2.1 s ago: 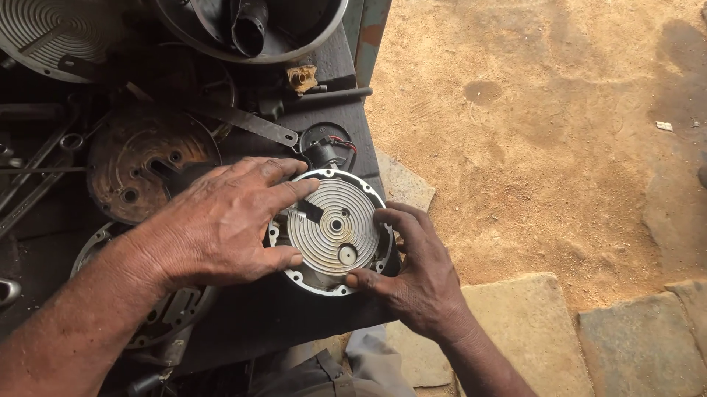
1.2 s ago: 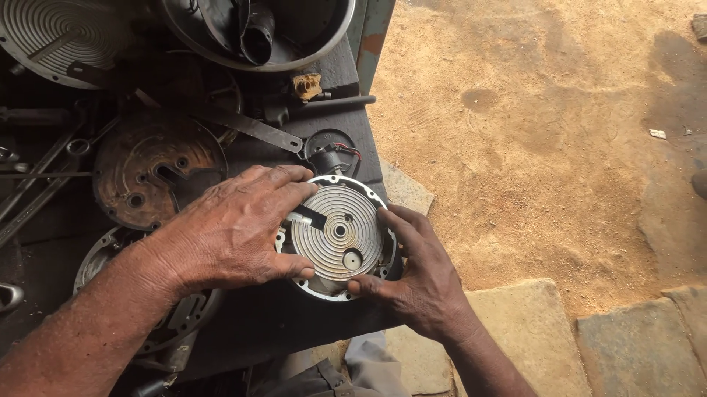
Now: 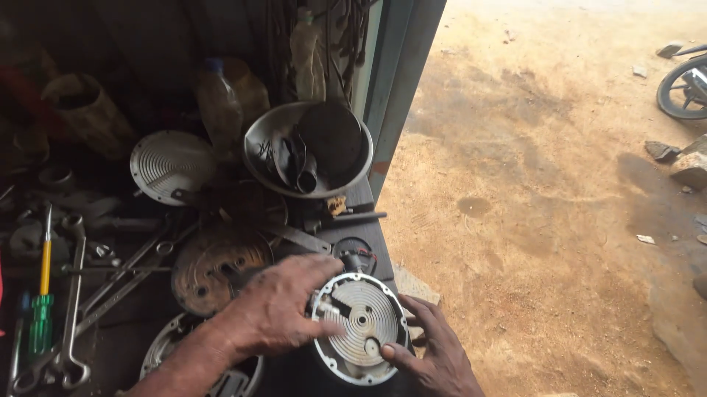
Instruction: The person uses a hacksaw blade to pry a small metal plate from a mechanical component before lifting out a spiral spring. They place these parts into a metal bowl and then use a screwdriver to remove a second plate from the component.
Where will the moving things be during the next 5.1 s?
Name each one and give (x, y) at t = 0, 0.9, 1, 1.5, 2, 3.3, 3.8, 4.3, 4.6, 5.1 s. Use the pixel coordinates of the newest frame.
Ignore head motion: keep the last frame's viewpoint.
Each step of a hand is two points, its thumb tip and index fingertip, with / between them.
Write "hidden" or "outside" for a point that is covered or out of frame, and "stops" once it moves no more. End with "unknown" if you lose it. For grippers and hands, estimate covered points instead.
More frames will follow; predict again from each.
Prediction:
steel bowl: (307, 150) (307, 150) (307, 150) (307, 150) (307, 150) (463, 264) (467, 368) (478, 395) outside outside
flat gray metal disc with holes: (329, 138) (329, 138) (329, 138) (329, 138) (329, 138) (489, 247) (496, 333) (501, 392) (613, 353) (227, 285)
black rubber diaphragm: (287, 158) (226, 196) (197, 256) (195, 335) (223, 349) stops
round housing with grooved metal plate: (360, 324) (353, 308) stops
left hand: (343, 337)/(337, 260) (191, 211)/(193, 173) (153, 272)/(166, 229) (160, 364)/(180, 317) (273, 183)/(287, 155) (369, 256)/(357, 224) (397, 381)/(407, 381) outside outside outside/(427, 362)
right hand: (382, 346)/(401, 293) (400, 269)/(410, 247) (388, 262)/(399, 239) (355, 261)/(359, 241) (387, 271)/(392, 254) (523, 331)/(514, 313) (566, 385)/(596, 351) outside/(532, 366) (651, 345)/(658, 305) (240, 248)/(249, 224)

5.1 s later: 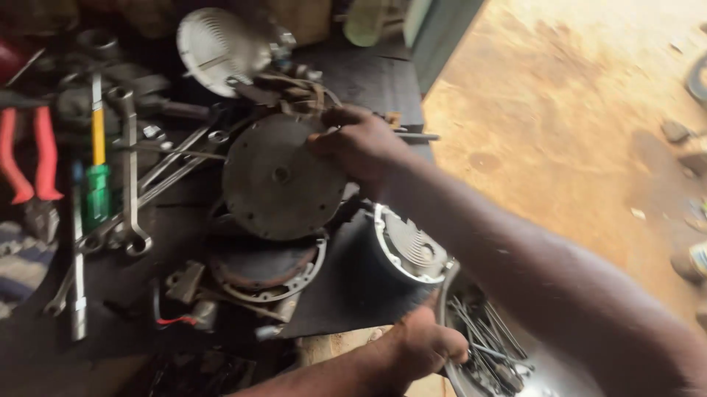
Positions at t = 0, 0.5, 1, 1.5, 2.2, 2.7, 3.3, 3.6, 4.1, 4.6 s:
steel bowl: (508, 347) (534, 337) (550, 315) (567, 315) (562, 313) (569, 324) (562, 322) (559, 324) (558, 332) (554, 331)
flat gray metal disc with holes: (283, 176) (228, 217) stops
left hand: (457, 351)/(470, 290) (450, 349)/(462, 338) (454, 334)/(457, 336) (464, 332)/(463, 336) (461, 332)/(464, 321) (458, 332)/(464, 323) (460, 339)/(465, 324) (455, 344)/(472, 317) (455, 351)/(467, 320) (453, 345)/(461, 329)
right hand: (307, 137)/(314, 116) (369, 160)/(362, 146) (491, 338)/(501, 303) (551, 317)/(551, 286) (559, 339)/(551, 281) outside/(497, 359) (524, 371)/(510, 354) (499, 340)/(507, 334) (518, 347)/(539, 316) (511, 377)/(511, 371)

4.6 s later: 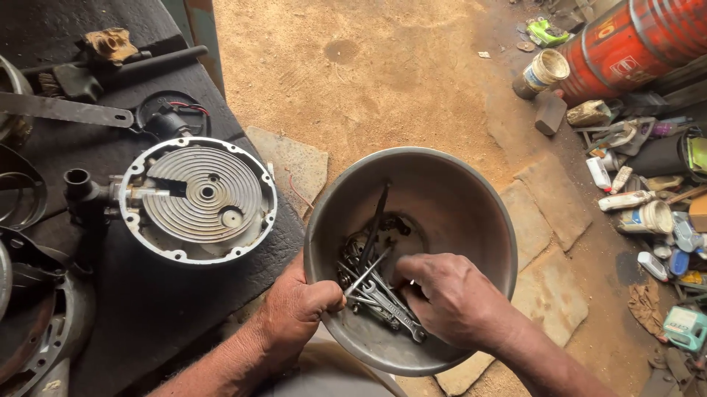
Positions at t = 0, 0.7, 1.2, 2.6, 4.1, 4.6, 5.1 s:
steel bowl: (411, 260) (418, 215) (286, 105) outside outside stops
left hand: (339, 297)/(347, 271) (329, 287)/(342, 228) (146, 176)/(177, 192) outside outside outside outside
right hand: (404, 294)/(404, 287) (394, 247)/(388, 220) (376, 113)/(367, 89) (239, 157)/(244, 155) (235, 177)/(270, 183) (275, 178)/(288, 183) (307, 235)/(311, 225)

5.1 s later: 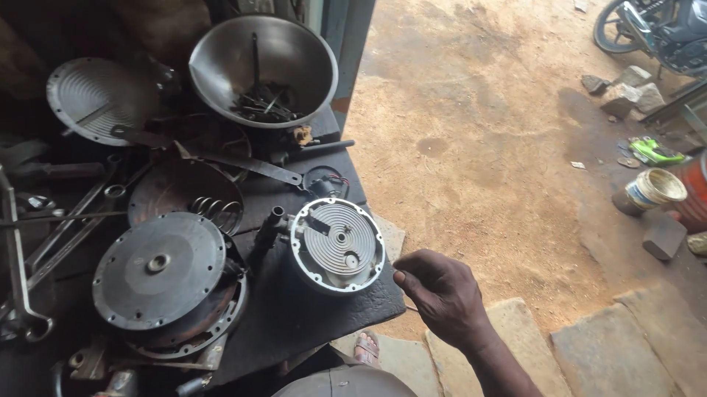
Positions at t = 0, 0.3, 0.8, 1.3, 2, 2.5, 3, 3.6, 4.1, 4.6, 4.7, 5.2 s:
green and yellow screwdriver: (154, 247) (269, 259) (497, 244) (437, 213) (318, 186) (315, 195) (324, 208) (352, 222) (364, 233) (496, 228) (454, 255) (467, 213)
left hand: (33, 228)/(21, 233) (241, 250)/(261, 241) (313, 231)/(328, 219) (397, 235)/(391, 233) (318, 174)/(323, 164) (312, 186)/(317, 177) (327, 202)/(335, 193) (357, 219)/(373, 214) (380, 237)/(394, 227) (335, 216)/(335, 201) (342, 224)/(343, 210) (352, 227)/(349, 227)
right hand: (395, 277)/(399, 271) (342, 335)/(339, 311) (588, 255)/(568, 247) (520, 188)/(497, 185) (425, 211)/(422, 203) (417, 216)/(411, 213) (426, 230)/(421, 224) (417, 256)/(400, 254) (431, 263)/(421, 250) (515, 215)/(536, 204) (479, 238)/(501, 220) (471, 207)/(547, 174)

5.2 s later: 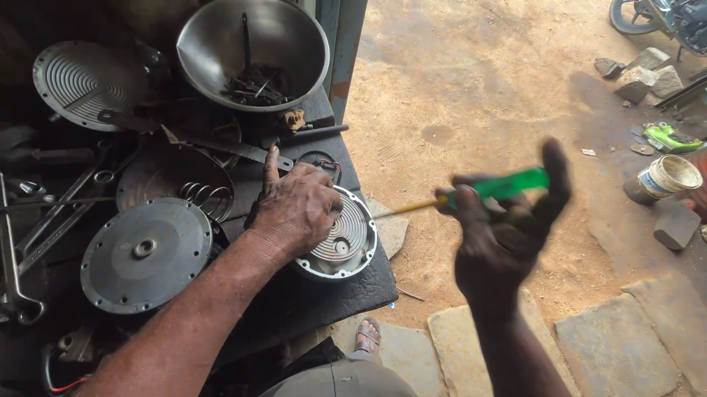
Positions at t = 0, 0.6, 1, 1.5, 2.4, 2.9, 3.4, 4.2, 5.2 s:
green and yellow screwdriver: (458, 197) (415, 172) (408, 169) (369, 150) (382, 146) (373, 152) (370, 154) (375, 146) (371, 154)
left hand: (340, 214)/(337, 214) (336, 210)/(336, 213) (334, 208)/(336, 214) (307, 236)/(304, 188) (319, 257)/(302, 204) (322, 266)/(305, 224) (321, 271)/(306, 236) (334, 271)/(316, 230) (331, 270)/(319, 238)
right hand: (461, 190)/(543, 152) (421, 162)/(483, 116) (412, 155)/(470, 108) (361, 139)/(404, 71) (384, 116)/(413, 69) (370, 120)/(397, 64) (374, 125)/(395, 70) (378, 120)/(399, 62) (373, 133)/(395, 73)

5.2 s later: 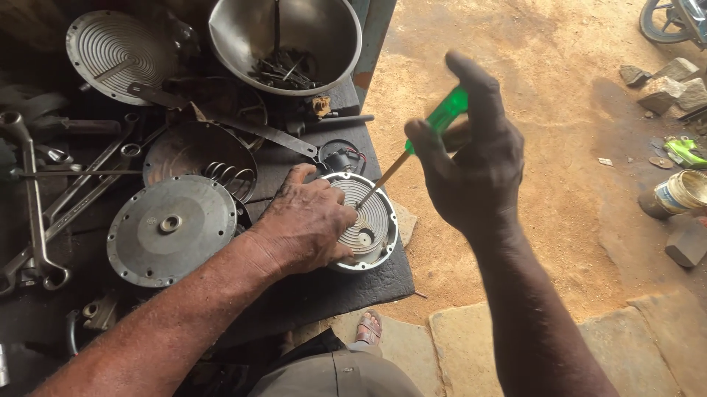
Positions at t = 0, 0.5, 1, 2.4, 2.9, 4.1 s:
green and yellow screwdriver: (411, 147) (410, 145) (412, 147) (412, 146) (509, 140) (434, 281)
round housing with grooved metal plate: (358, 219) (358, 219) (358, 219) (358, 219) (358, 219) (371, 207)
left hand: (354, 260)/(342, 228) (351, 261)/(341, 227) (352, 254)/(360, 196) (349, 255)/(363, 185) (345, 240)/(347, 180) (357, 238)/(359, 198)
right hand: (413, 126)/(445, 65) (420, 120)/(453, 68) (412, 120)/(453, 68) (420, 113)/(446, 75) (516, 94)/(529, 75) (407, 230)/(404, 217)

